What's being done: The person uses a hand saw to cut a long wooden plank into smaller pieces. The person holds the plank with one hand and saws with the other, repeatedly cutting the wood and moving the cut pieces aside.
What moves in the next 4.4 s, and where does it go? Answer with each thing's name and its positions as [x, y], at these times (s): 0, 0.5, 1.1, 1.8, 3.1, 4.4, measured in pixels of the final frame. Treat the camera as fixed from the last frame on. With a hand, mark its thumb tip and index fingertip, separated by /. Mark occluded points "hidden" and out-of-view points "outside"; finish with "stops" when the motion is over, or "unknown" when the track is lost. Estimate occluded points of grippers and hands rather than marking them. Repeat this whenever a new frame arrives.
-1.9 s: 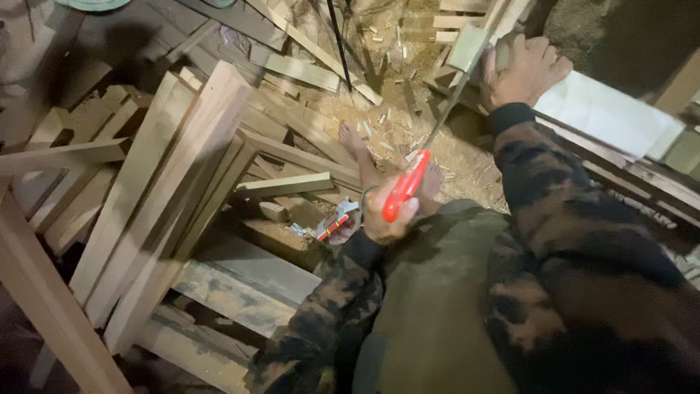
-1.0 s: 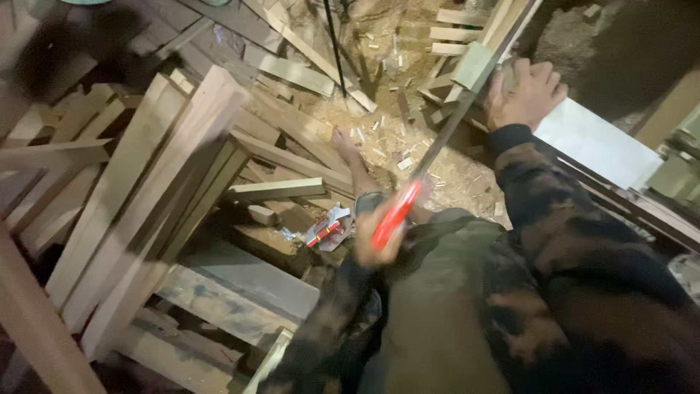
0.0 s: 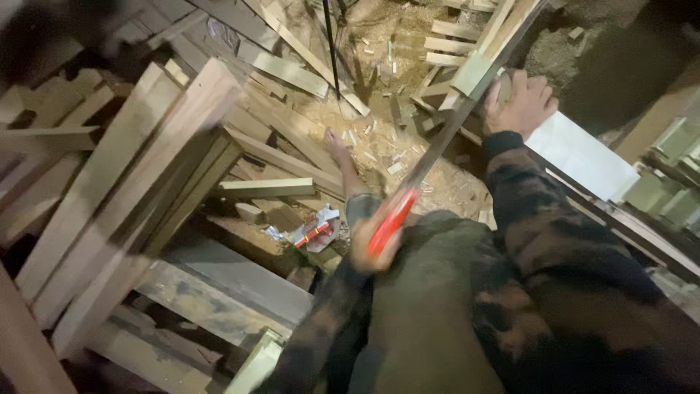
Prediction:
hand saw with red handle: [429, 162] [475, 116] [417, 128] [414, 131] [418, 131] [433, 109]
left hand: [397, 237]/[399, 202] [451, 172]/[448, 145] [344, 185]/[361, 208] [345, 188]/[364, 198] [345, 185]/[361, 199] [384, 170]/[392, 160]

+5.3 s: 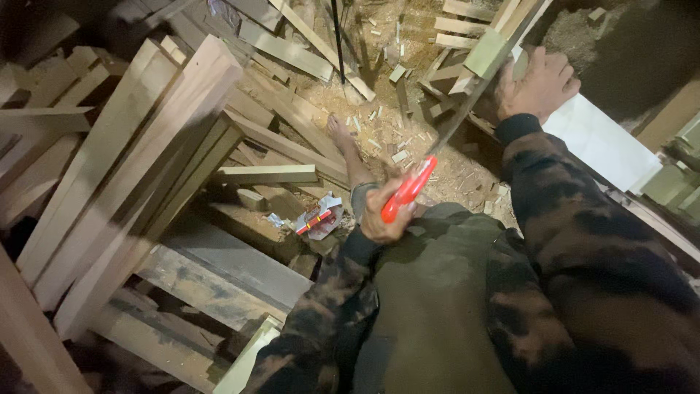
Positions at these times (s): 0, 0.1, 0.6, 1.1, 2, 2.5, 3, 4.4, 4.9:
hand saw with red handle: [446, 137] [440, 151] [443, 144] [441, 151] [458, 121] [429, 168] [427, 159] [419, 133] [439, 87]
left hand: [410, 206]/[412, 177] [402, 218]/[406, 183] [403, 224]/[411, 185] [397, 231]/[409, 191] [425, 187]/[430, 152] [387, 241]/[396, 201] [384, 244]/[392, 205] [336, 197]/[358, 188] [362, 132]/[371, 148]
right hand: [510, 63]/[531, 58] [509, 64]/[529, 57] [507, 66]/[527, 63] [511, 71]/[529, 61] [511, 72]/[532, 55] [515, 66]/[528, 61] [509, 66]/[526, 59] [515, 59]/[521, 58] [511, 64]/[518, 62]

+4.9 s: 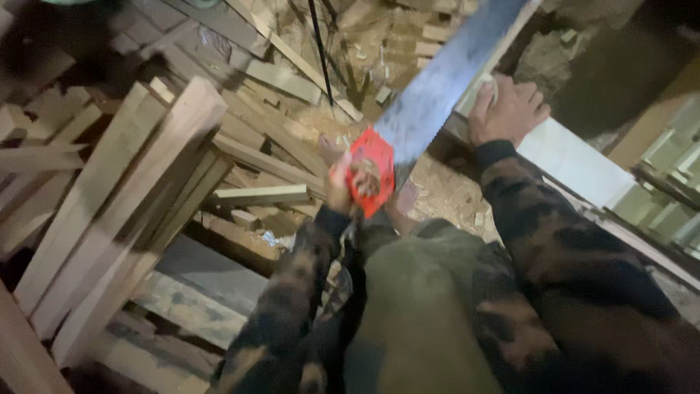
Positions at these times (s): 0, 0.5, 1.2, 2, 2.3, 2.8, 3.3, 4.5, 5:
hand saw with red handle: [421, 109] [412, 122] [416, 131] [401, 149] [434, 100] [368, 142] [278, 107] [353, 140] [372, 121]
pale plank with tenon ends: [549, 146] [555, 142] [554, 155] [549, 156] [550, 154] [550, 149] [461, 116] [603, 190] [620, 198]
left hand: [348, 153]/[358, 169] [322, 183]/[333, 191] [330, 171]/[347, 183] [323, 176]/[334, 187] [351, 137]/[366, 162] [271, 204]/[305, 194] [288, 91]/[318, 100] [250, 163]/[281, 170] [279, 106]/[296, 118]
right hand: [490, 87]/[497, 84] [486, 92]/[496, 91] [492, 92]/[500, 92] [493, 89]/[503, 87] [492, 88]/[499, 87] [489, 90]/[504, 82] [441, 138]/[478, 90] [626, 199]/[621, 172] [605, 189]/[675, 215]

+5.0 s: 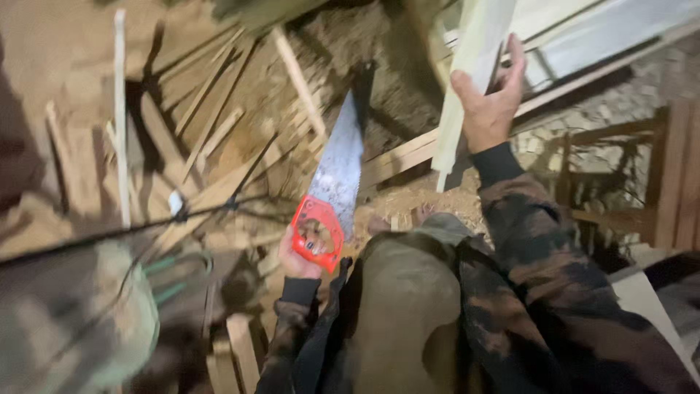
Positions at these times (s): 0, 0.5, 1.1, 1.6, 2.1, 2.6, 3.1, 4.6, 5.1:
hand saw with red handle: [337, 181] [302, 190] [288, 252] [284, 270] [378, 172] [402, 113] [343, 103] [330, 129] [334, 173]
pale plank with tenon ends: [476, 66] [625, 155] [616, 331] [621, 348] hidden hidden hidden hidden hidden
pale plank with tenon ends: [607, 35] [607, 35] [607, 35] [607, 35] [607, 35] [607, 35] outside [381, 18] [383, 41]
left hand: [286, 229]/[300, 224] [256, 230]/[280, 213] [302, 203]/[317, 201] [306, 198]/[319, 199] [343, 179]/[356, 183] [355, 139]/[365, 136] [300, 147]/[312, 146] [343, 186]/[339, 174] [359, 223]/[359, 216]
right hand: [459, 74]/[515, 34] [635, 153]/[660, 163] [604, 312]/[614, 336] [623, 329]/[622, 357] [653, 365]/[655, 382] [677, 118]/outside [609, 12]/outside [386, 37]/[375, 12] [389, 66]/[365, 44]

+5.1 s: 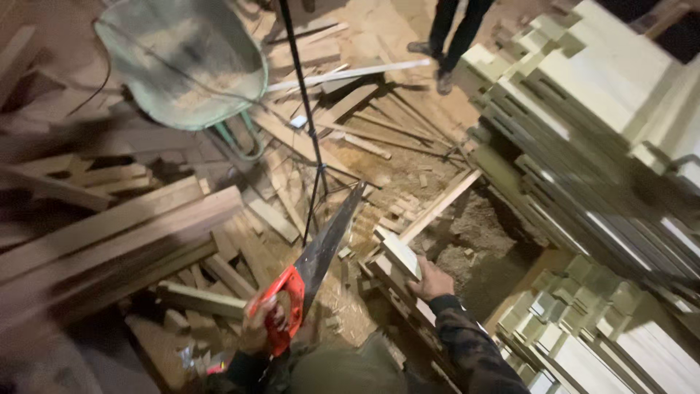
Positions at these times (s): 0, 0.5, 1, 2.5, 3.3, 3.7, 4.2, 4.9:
hand saw with red handle: [314, 263] [306, 275] [310, 277] [333, 277] [326, 272] [334, 267] [350, 273] [349, 302]
pale plank with tenon ends: [424, 279] [401, 268] [406, 295] [450, 297] [437, 296] [435, 291] [446, 307] [447, 309]
left hand: [274, 299]/[280, 296] [270, 318]/[277, 316] [272, 314]/[282, 305] [295, 311]/[307, 295] [285, 313]/[294, 303] [297, 312]/[304, 301] [307, 314]/[315, 304] [326, 337]/[328, 316]
right hand: [409, 281]/[419, 257] [406, 289]/[415, 271] [407, 303]/[414, 281] [386, 255]/[394, 240] [380, 262]/[394, 242] [379, 259]/[392, 245] [392, 270]/[409, 258] [398, 273]/[414, 264]

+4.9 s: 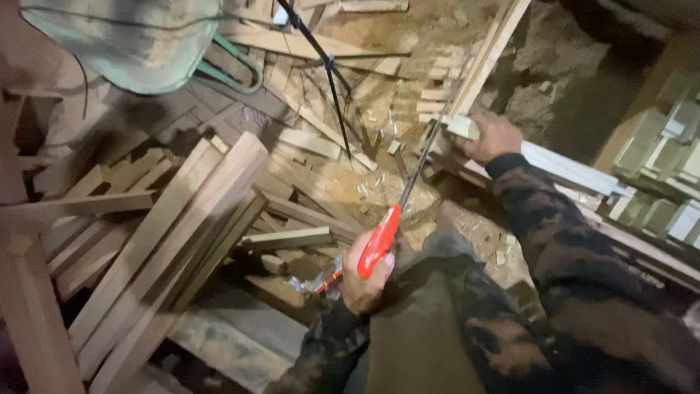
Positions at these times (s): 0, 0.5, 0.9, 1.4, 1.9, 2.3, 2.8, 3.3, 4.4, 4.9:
hand saw with red handle: [402, 202] [418, 196] [420, 188] [426, 175] [405, 224] [442, 167] [425, 173] [401, 222] [424, 170] [402, 215]
left hand: [390, 251]/[385, 226] [407, 259]/[398, 228] [407, 256]/[401, 226] [417, 234]/[411, 208] [382, 300]/[378, 263] [430, 225]/[424, 207] [409, 232]/[409, 196] [371, 301]/[373, 258] [403, 234]/[403, 209] [374, 296]/[375, 257]
right hand: [456, 135]/[473, 114] [463, 112]/[473, 122] [462, 112]/[473, 127] [459, 116]/[473, 134] [465, 113]/[474, 130] [470, 114]/[477, 125] [468, 115]/[479, 133] [471, 112]/[478, 129] [473, 110]/[484, 123] [471, 113]/[478, 126]

